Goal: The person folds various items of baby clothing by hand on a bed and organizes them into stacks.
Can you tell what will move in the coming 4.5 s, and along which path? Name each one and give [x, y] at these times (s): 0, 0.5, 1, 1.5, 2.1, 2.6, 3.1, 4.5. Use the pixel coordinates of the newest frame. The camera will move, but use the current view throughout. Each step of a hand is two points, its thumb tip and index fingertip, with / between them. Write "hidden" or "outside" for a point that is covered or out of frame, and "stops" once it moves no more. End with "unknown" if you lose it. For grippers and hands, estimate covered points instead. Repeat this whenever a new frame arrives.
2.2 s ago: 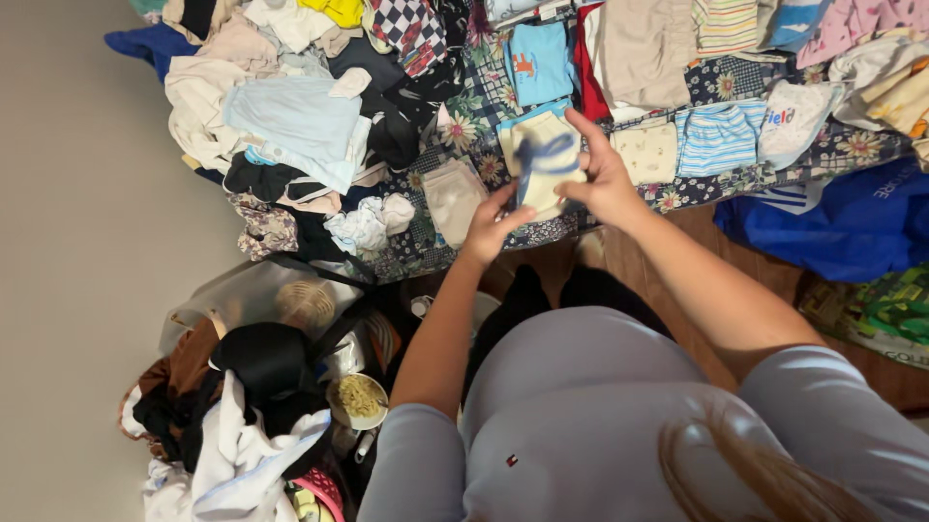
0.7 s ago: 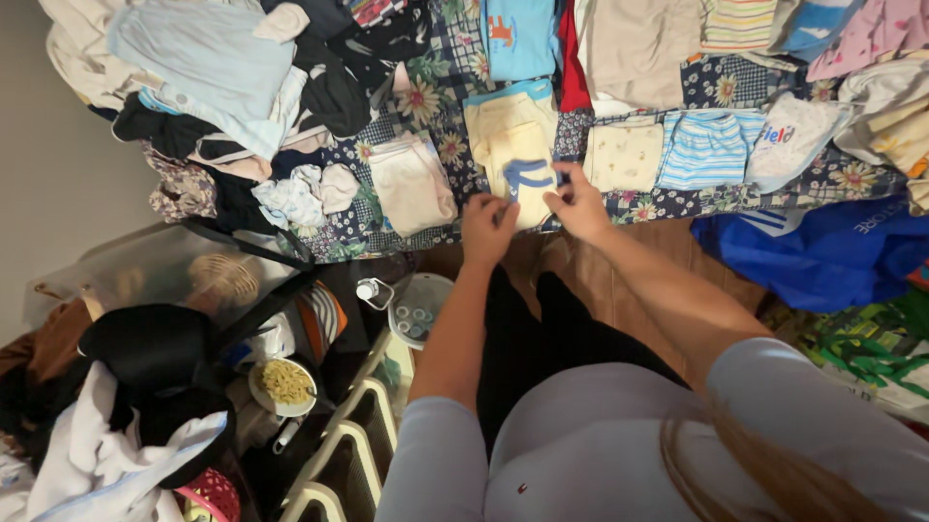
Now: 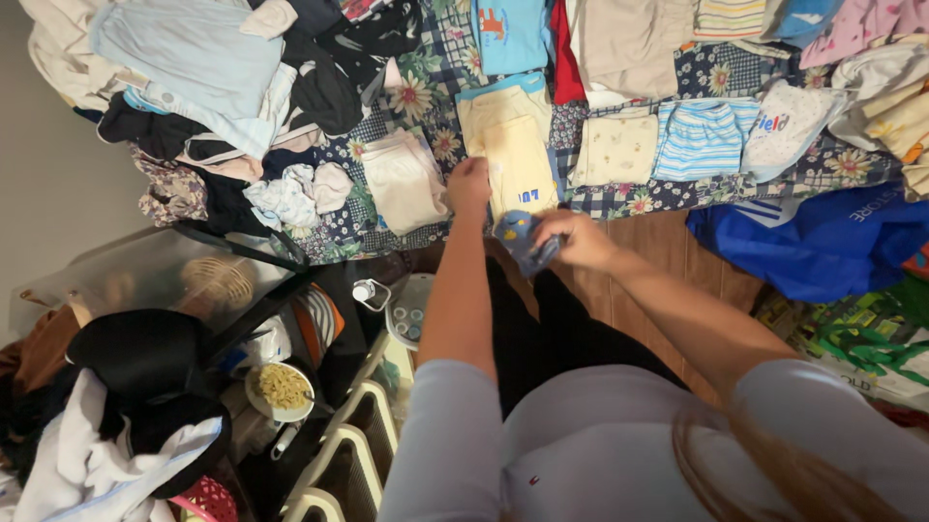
cream and blue printed baby shirt: [528, 242] [533, 246] [539, 248] [537, 228] [487, 113] [514, 144] [545, 226] [534, 218]
cream baby shorts with blue lettering: [520, 167] [519, 168] [512, 174] [493, 169] [493, 169] [494, 150] [494, 131] [511, 171]
left hand: [482, 156]/[486, 158] [478, 160]/[488, 146] [463, 129]/[461, 135] [518, 227]/[525, 202] [482, 151]/[468, 117] [472, 193]/[491, 139] [512, 211]/[513, 206] [516, 243]/[511, 222]
right hand: [542, 253]/[535, 245] [547, 257]/[544, 254] [561, 256]/[547, 255] [547, 234]/[536, 227] [525, 150]/[514, 131] [522, 153]/[505, 106] [557, 208]/[549, 203] [552, 229]/[544, 208]

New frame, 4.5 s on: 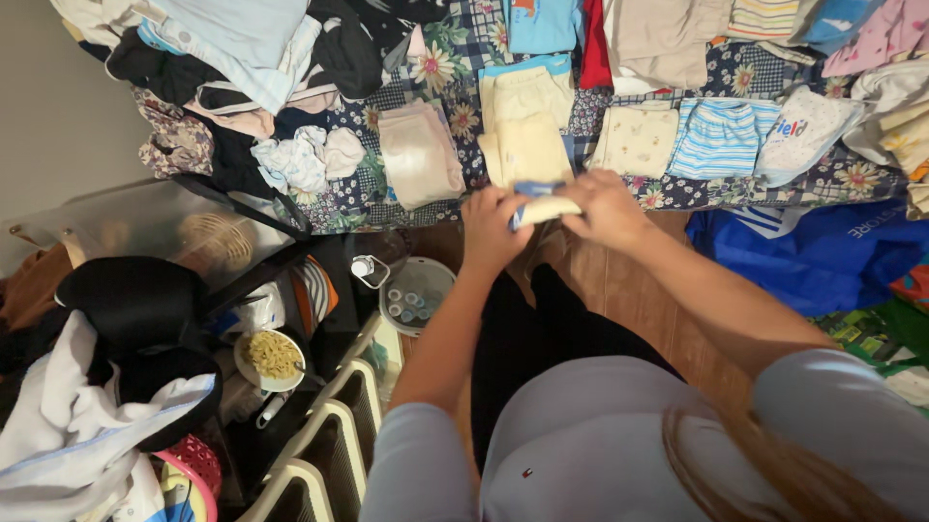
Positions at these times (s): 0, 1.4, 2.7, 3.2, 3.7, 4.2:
cream and blue printed baby shirt: [543, 206] [533, 172] [516, 156] stops
light blue baby pants: [232, 32] [232, 32] outside outside outside outside
left hand: [526, 225]/[524, 203] [523, 170]/[496, 163] [257, 35]/[266, 51] [207, 17]/[216, 40] outside outside
right hand: [565, 213]/[559, 192] [562, 169]/[574, 149] [399, 117]/[384, 99] outside outside outside

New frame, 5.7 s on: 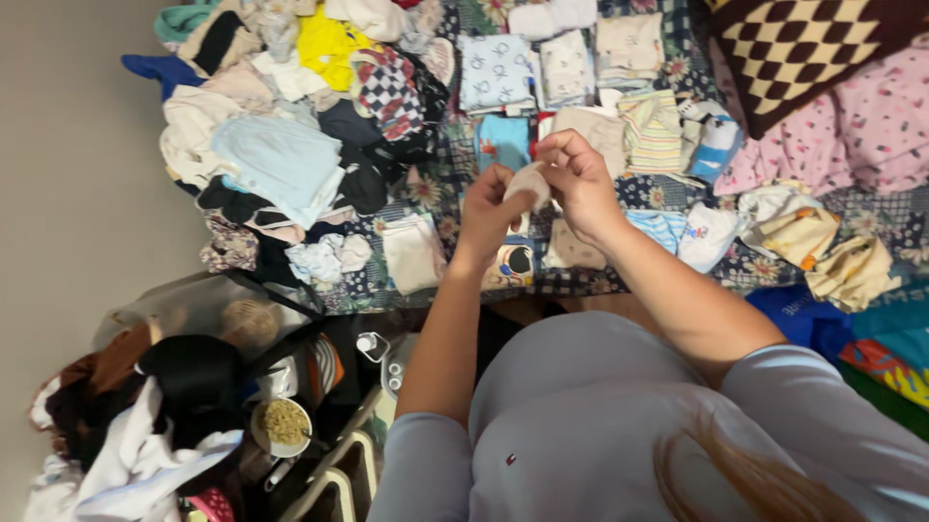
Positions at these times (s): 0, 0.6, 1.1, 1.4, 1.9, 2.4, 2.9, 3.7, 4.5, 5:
small white baby mitten: [527, 186] [564, 196] [670, 214] [703, 206] hidden hidden hidden hidden hidden hidden
light blue baby pants: [279, 162] [279, 162] [279, 162] [279, 162] [279, 162] [262, 154] [295, 150] [362, 171] [454, 191] [477, 170]
left hand: [529, 196]/[514, 194] [574, 207]/[563, 207] [629, 239]/[630, 231] [590, 234]/[591, 228] [436, 229]/[439, 224] [270, 187]/[260, 189] [330, 207]/[323, 200] [323, 160]/[320, 148] [440, 151]/[433, 157] [496, 199]/[494, 183]
right hand: [541, 171]/[540, 152] [577, 223]/[582, 189] [672, 217]/[683, 211] [704, 218]/[720, 205] [523, 230]/[517, 222] [393, 230]/[388, 222] [278, 164]/[288, 129] [345, 159]/[336, 152] [466, 165]/[457, 162] [474, 148]/[492, 137]

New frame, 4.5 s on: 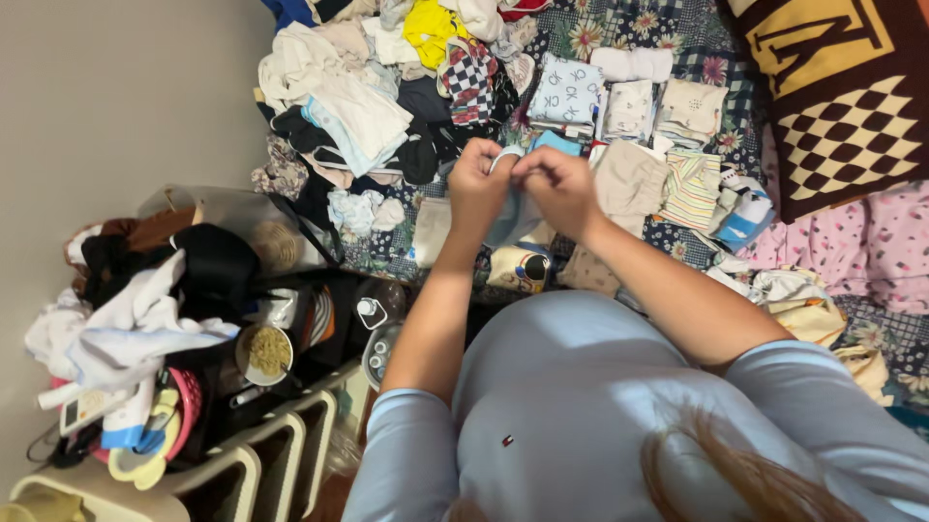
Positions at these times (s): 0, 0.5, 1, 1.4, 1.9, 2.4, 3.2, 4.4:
light blue baby pants: [508, 196] [538, 192] [523, 199] [505, 214] [482, 183] [473, 184] [453, 177] [390, 90]
left hand: [511, 153]/[502, 157] [547, 207]/[549, 193] [494, 196]/[487, 186] [485, 194]/[490, 176] [458, 175]/[476, 163] [464, 171]/[466, 165] [448, 172]/[472, 157] [467, 169]/[474, 177]
right hand: [530, 171]/[524, 165] [541, 163]/[561, 158] [552, 180]/[536, 170] [529, 192]/[529, 174] [511, 176]/[514, 154] [478, 183]/[488, 143] [477, 159]/[463, 140] [427, 77]/[410, 81]

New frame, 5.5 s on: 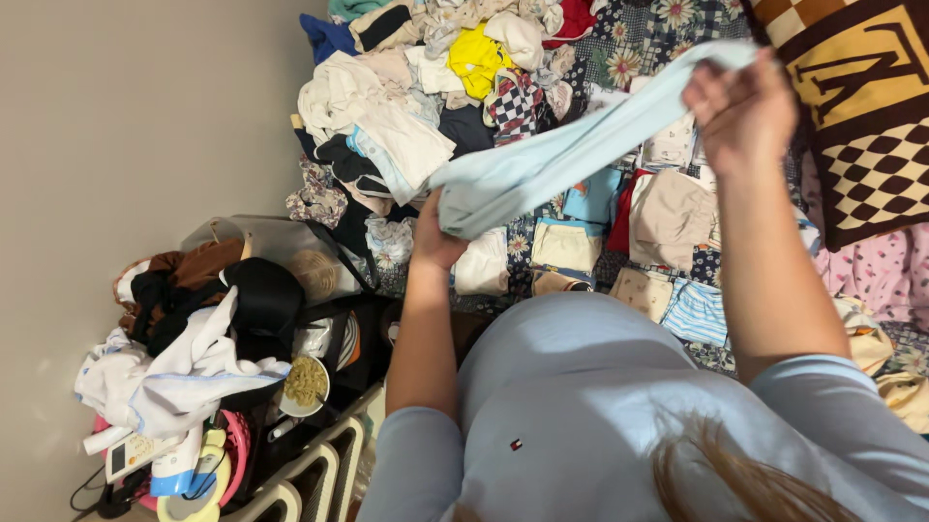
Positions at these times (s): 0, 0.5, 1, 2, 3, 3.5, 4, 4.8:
light blue baby pants: [573, 149] [521, 222] [512, 197] [532, 199] [541, 230] [517, 207] [547, 161] [520, 181]
left hand: [440, 186]/[465, 176] [532, 228]/[536, 194] [480, 178]/[495, 173] [518, 205]/[518, 183] [520, 219]/[547, 206] [497, 193]/[524, 188] [439, 196]/[446, 174] [476, 151]/[474, 158]
right hand: [766, 52]/[727, 51] [536, 198]/[526, 190] [520, 209]/[518, 199] [553, 187]/[535, 160] [524, 200]/[520, 189] [550, 193]/[545, 168] [683, 101]/[682, 82] [556, 175]/[546, 150]

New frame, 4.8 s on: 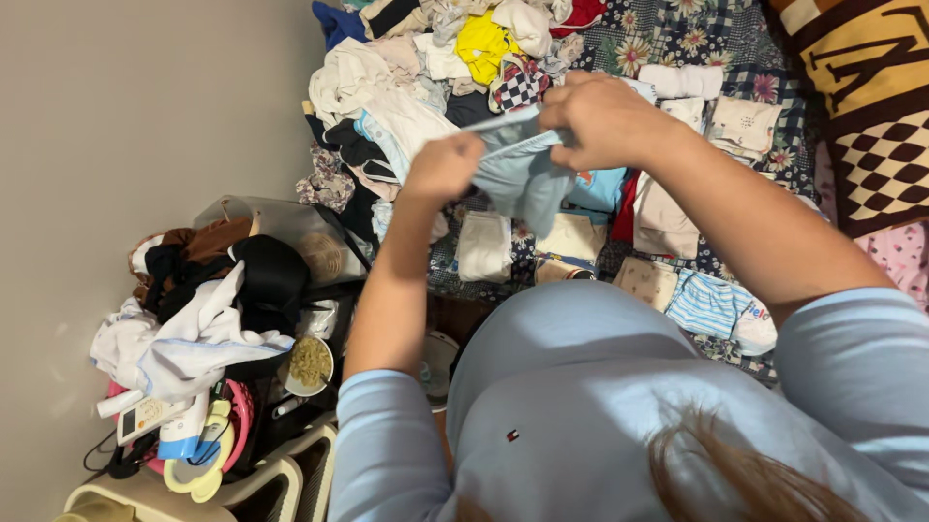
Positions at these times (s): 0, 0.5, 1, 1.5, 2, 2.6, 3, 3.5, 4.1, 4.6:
light blue baby pants: [523, 167] [496, 132] [514, 143] [501, 132] [530, 162] [526, 126] [523, 130] [542, 92] [558, 126] [560, 146]
left hand: [479, 138]/[478, 146] [440, 115]/[446, 103] [455, 133]/[447, 130] [440, 116]/[443, 92] [502, 113]/[498, 85] [436, 137]/[444, 123] [467, 158]/[494, 140] [434, 123]/[443, 120] [508, 162]/[515, 134] [517, 160]/[515, 138]
right hand: [557, 158]/[548, 135] [554, 162]/[558, 143] [579, 95]/[577, 77] [586, 83]/[577, 73] [520, 109]/[534, 106] [553, 72]/[551, 47] [567, 71]/[558, 51] [636, 13]/[620, 20] [636, 45]/[573, 65] [603, 138]/[620, 68]

